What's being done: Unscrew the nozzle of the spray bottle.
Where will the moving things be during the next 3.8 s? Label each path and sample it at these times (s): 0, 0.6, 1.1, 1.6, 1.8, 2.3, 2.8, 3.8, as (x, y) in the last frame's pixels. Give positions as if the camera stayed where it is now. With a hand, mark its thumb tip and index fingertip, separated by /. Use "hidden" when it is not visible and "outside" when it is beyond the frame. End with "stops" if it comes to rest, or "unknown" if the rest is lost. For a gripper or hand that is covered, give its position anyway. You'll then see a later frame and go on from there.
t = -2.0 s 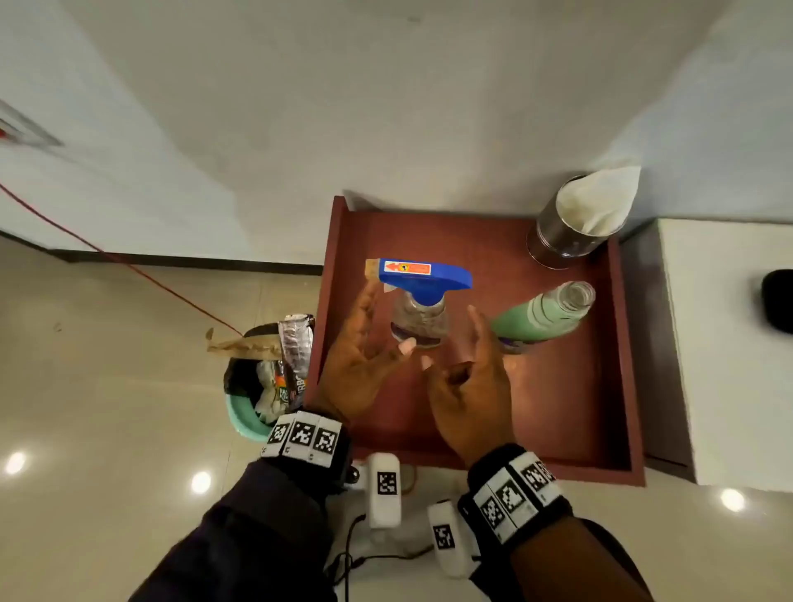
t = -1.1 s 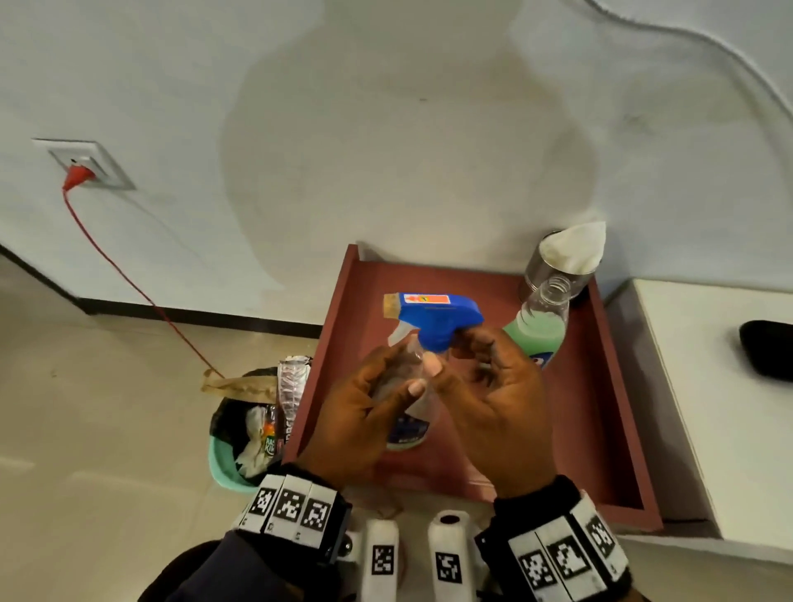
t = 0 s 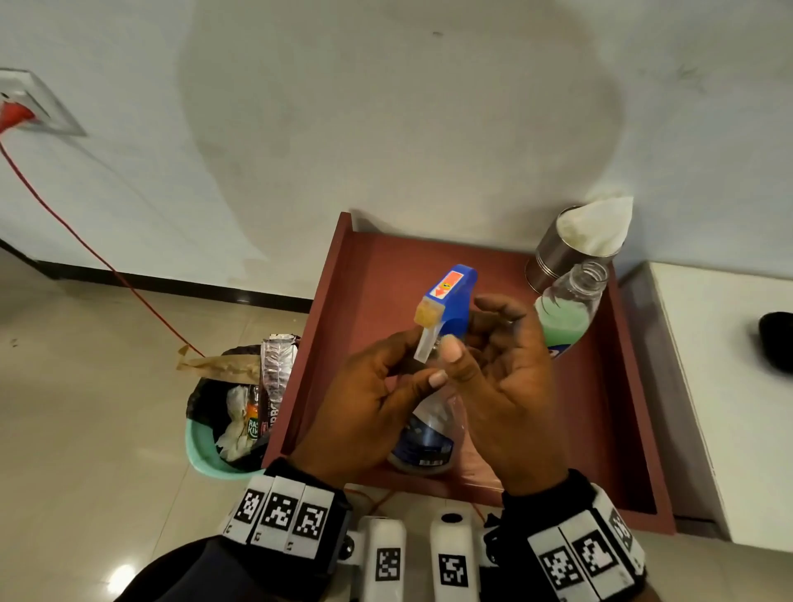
blue spray nozzle with dip tube: (451, 298) (468, 299) (475, 303) (474, 299) (478, 301) (481, 305) (487, 307) (477, 303)
empty clear bottle with blue label: (428, 422) (438, 421) (439, 426) (436, 422) (434, 428) (438, 429) stops
left hand: (445, 366)/(453, 327) (448, 373)/(457, 332) (449, 374)/(459, 340) (448, 376)/(457, 335) (446, 375)/(454, 336) (449, 379)/(456, 336) (457, 381)/(464, 342) (455, 384)/(456, 346)
right hand: (450, 336)/(462, 304) (459, 335)/(462, 298) (441, 336)/(462, 303) (466, 331)/(457, 308) (447, 337)/(461, 303) (453, 332)/(464, 304) (449, 337)/(479, 303) (449, 340)/(473, 302)

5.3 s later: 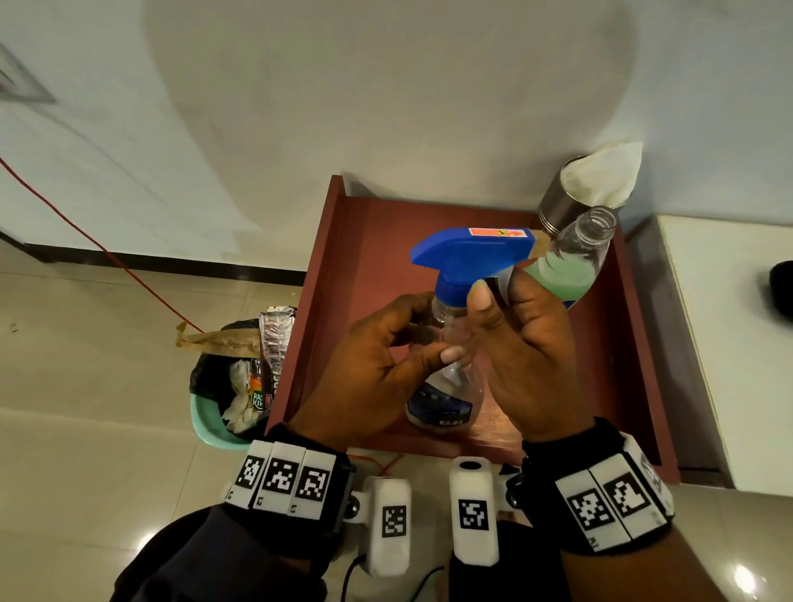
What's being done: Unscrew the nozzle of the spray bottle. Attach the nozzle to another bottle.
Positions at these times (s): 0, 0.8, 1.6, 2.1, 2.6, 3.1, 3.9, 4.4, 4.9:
blue spray nozzle with dip tube: (471, 254) (466, 256) (454, 248) (461, 249) (489, 233) (511, 187) hidden outside (528, 370)
empty clear bottle with blue label: (445, 379) (442, 379) (443, 374) (448, 377) (427, 333) (424, 317) (414, 273) stops
left hand: (457, 343)/(455, 303) (454, 341)/(449, 302) (447, 337)/(445, 301) (447, 338)/(447, 298) (438, 332)/(430, 287) (435, 299)/(415, 251) (416, 250)/(395, 204) (410, 273)/(384, 215) (397, 297)/(355, 237)
right hand: (473, 280)/(457, 264) (451, 287)/(459, 252) (465, 279)/(463, 247) (436, 293)/(448, 265) (453, 282)/(466, 255) (505, 237)/(504, 219) outside outside (513, 374)/(519, 370)

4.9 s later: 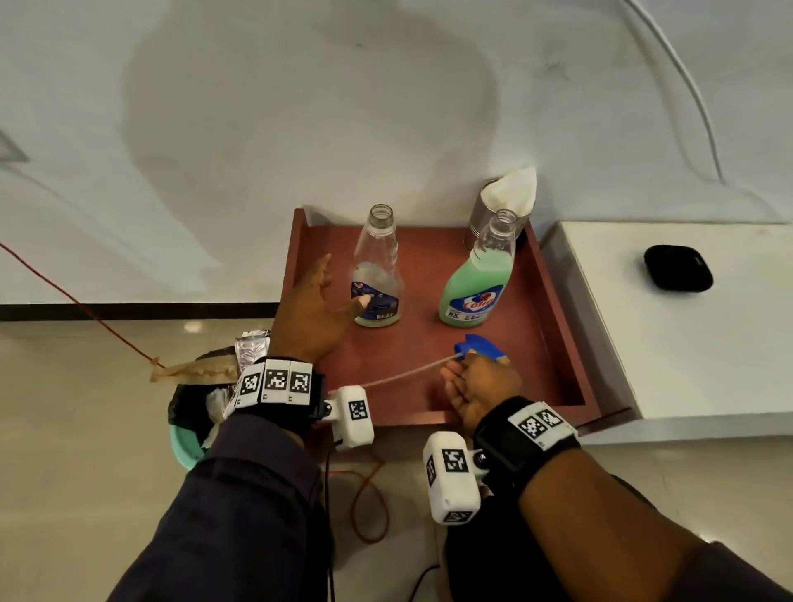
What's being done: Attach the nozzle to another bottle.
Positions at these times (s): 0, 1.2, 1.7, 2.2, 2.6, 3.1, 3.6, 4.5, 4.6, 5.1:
blue spray nozzle with dip tube: (478, 349) hidden hidden (463, 360) (459, 347) (513, 183) outside (613, 82) (568, 128) (503, 201)
empty clear bottle with blue label: (377, 273) (361, 217) stops
left hand: (366, 298)/(325, 254) (359, 276)/(357, 261) unknown
right hand: (467, 352)/(472, 351) (365, 265)/(376, 249) (378, 308)/(373, 294) (477, 353)/(493, 368) (448, 365)/(466, 361) (535, 177)/(531, 161) outside (642, 77)/(633, 62) (591, 125)/(586, 108) (519, 201)/(511, 181)

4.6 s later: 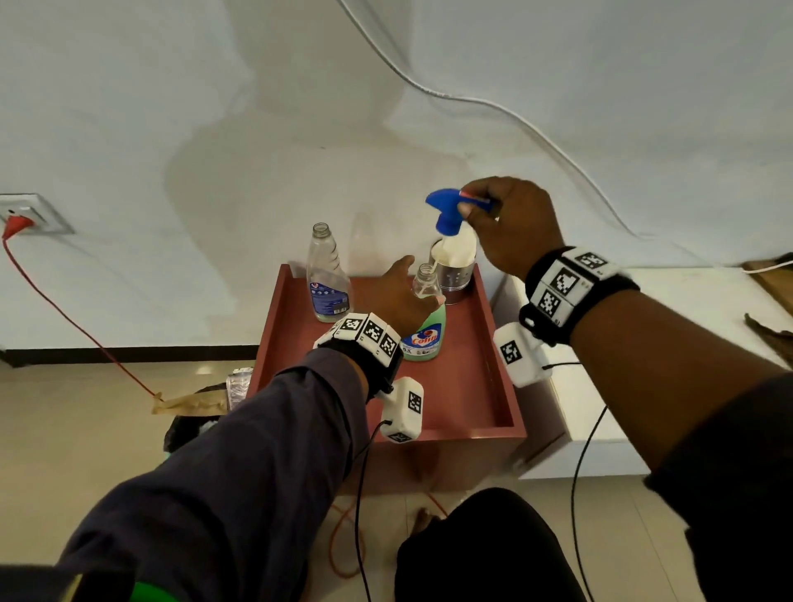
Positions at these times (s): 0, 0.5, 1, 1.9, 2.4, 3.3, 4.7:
blue spray nozzle with dip tube: (451, 206) (419, 256) (368, 284) (371, 290) (371, 289) (391, 303) (374, 290)
clear bottle of green liquid: (424, 319) (422, 323) (371, 349) (371, 351) (369, 353) hidden (373, 354)
left hand: (440, 295)/(409, 256) (429, 284)/(417, 282) (365, 310)/(370, 296) (369, 317)/(371, 299) (365, 323)/(368, 304) unknown
right hand: (463, 204)/(464, 192) (429, 256)/(425, 242) (359, 306)/(369, 279) (360, 304)/(362, 290) (350, 310)/(363, 293) (386, 348)/(397, 313) (360, 301)/(364, 289)

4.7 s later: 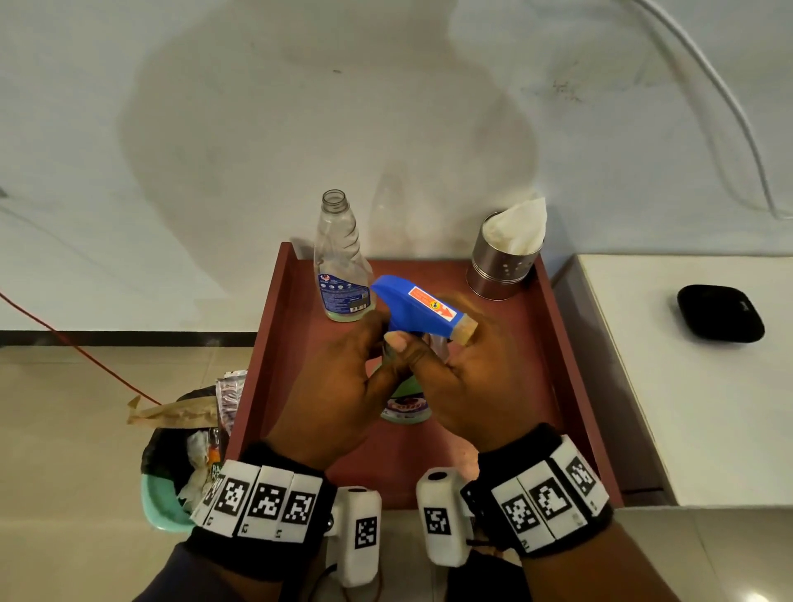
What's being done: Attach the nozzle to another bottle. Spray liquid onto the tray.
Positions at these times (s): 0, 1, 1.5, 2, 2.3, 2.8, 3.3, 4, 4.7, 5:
blue spray nozzle with dip tube: (418, 309) (427, 314) (426, 311) (428, 307) (426, 307) (428, 309) (431, 310) (444, 319) (469, 309) (393, 306)
clear bottle of green liquid: (405, 387) (409, 390) (411, 389) (411, 386) (411, 386) (413, 386) (420, 386) (421, 389) (434, 405) (450, 416)
left hand: (413, 348)/(421, 316) (420, 354)/(429, 319) (425, 353)/(432, 315) (418, 352)/(430, 323) (415, 353)/(430, 322) (421, 355)/(427, 320) (415, 357)/(414, 316) (444, 413)/(437, 337) (406, 390)/(390, 330) (389, 446)/(352, 400)
right hand: (395, 330)/(400, 304) (401, 337)/(400, 318) (400, 332)/(401, 311) (402, 330)/(402, 307) (398, 330)/(400, 305) (408, 328)/(401, 307) (400, 333)/(410, 310) (387, 338)/(431, 327) (416, 340)/(420, 332) (397, 360)/(376, 346)

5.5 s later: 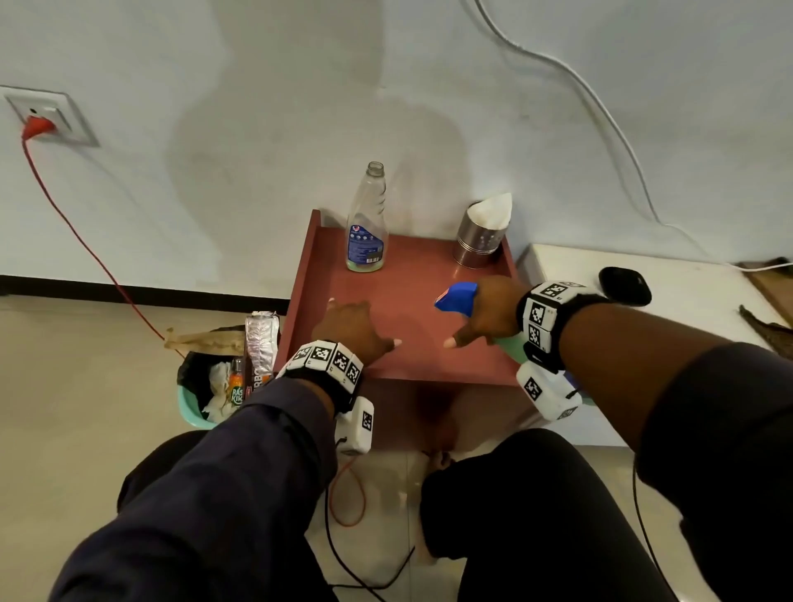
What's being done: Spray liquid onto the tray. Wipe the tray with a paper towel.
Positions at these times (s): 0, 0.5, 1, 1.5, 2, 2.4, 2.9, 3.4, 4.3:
blue spray nozzle with dip tube: (458, 298) (428, 278) (484, 234) (535, 293) (467, 223) (434, 243) (460, 250) (452, 171) (455, 143)
clear bottle of green liquid: (527, 351) (501, 336) (551, 309) (606, 376) (495, 317) (425, 319) (436, 312) (435, 237) (435, 212)
left hand: (401, 343)/(364, 310) (405, 331)/(354, 273) (425, 316)/(389, 270) (438, 347)/(410, 310) (440, 354)/(421, 308) (432, 324)/(415, 307) (421, 334)/(413, 321) (437, 262)/(432, 246) (463, 238)/(459, 209)
right hand: (439, 350)/(449, 318) (412, 333)/(433, 308) (472, 280)/(500, 263) (517, 346)/(524, 309) (438, 277)/(453, 259) (401, 285)/(416, 264) (434, 340)/(435, 321) (434, 263)/(432, 242) (480, 227)/(490, 222)

